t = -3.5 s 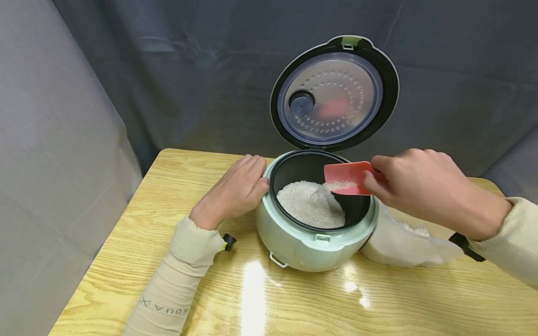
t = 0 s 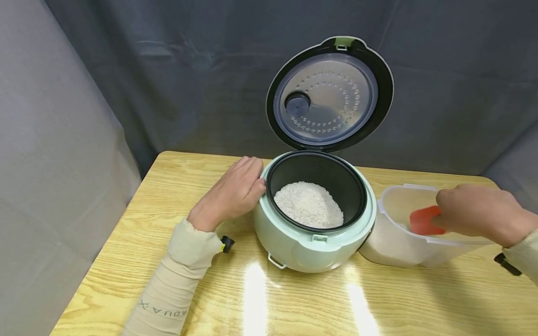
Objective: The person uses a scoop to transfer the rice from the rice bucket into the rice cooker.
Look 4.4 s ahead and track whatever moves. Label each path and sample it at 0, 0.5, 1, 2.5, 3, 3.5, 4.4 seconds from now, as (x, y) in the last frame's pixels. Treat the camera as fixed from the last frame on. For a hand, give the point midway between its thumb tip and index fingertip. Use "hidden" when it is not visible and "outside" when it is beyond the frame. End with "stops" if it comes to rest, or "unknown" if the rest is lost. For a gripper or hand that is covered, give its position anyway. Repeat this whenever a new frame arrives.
red plastic scoop: hidden hidden (417, 228) (405, 223) stops

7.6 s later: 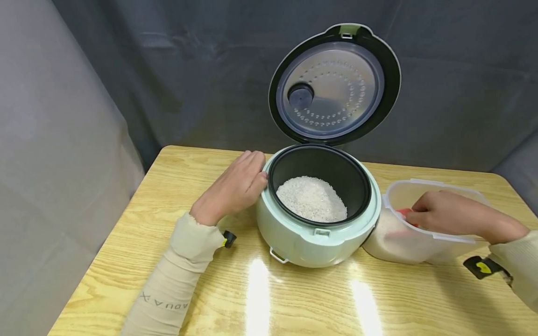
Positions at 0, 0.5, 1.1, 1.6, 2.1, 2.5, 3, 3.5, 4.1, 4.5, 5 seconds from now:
red plastic scoop: (403, 217) (403, 217) (402, 217) (403, 217) (403, 216) (407, 215) (413, 210) (419, 206) (430, 201) (434, 195) (421, 184)
right hand: (415, 222) (419, 221) (416, 219) (418, 220) (418, 219) (419, 216) (432, 217) (445, 214) (456, 211) (462, 206) (449, 195)

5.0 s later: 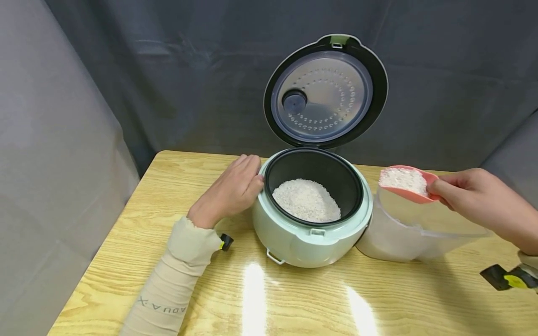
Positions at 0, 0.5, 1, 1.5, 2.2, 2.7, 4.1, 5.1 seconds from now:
red plastic scoop: (409, 184) (384, 175) (355, 179) (338, 180) (329, 182) (331, 182) (336, 167) (357, 164)
right hand: (434, 194) (413, 188) (377, 185) (362, 184) (354, 187) (360, 187) (363, 181) (386, 179)

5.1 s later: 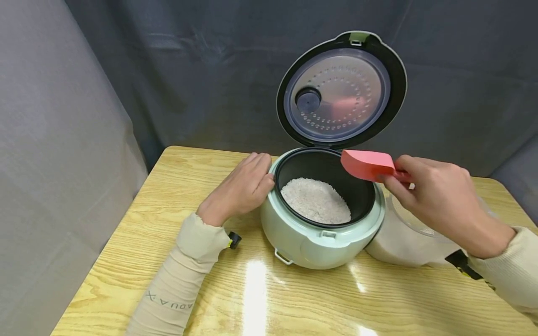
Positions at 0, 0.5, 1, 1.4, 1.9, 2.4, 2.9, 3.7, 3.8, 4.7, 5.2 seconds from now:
red plastic scoop: (371, 165) (410, 169) (432, 183) (437, 196) (437, 207) (433, 216) (428, 219) (420, 223) stops
right hand: (401, 182) (444, 188) (465, 200) (475, 209) (479, 217) (467, 220) (455, 220) (434, 227) stops

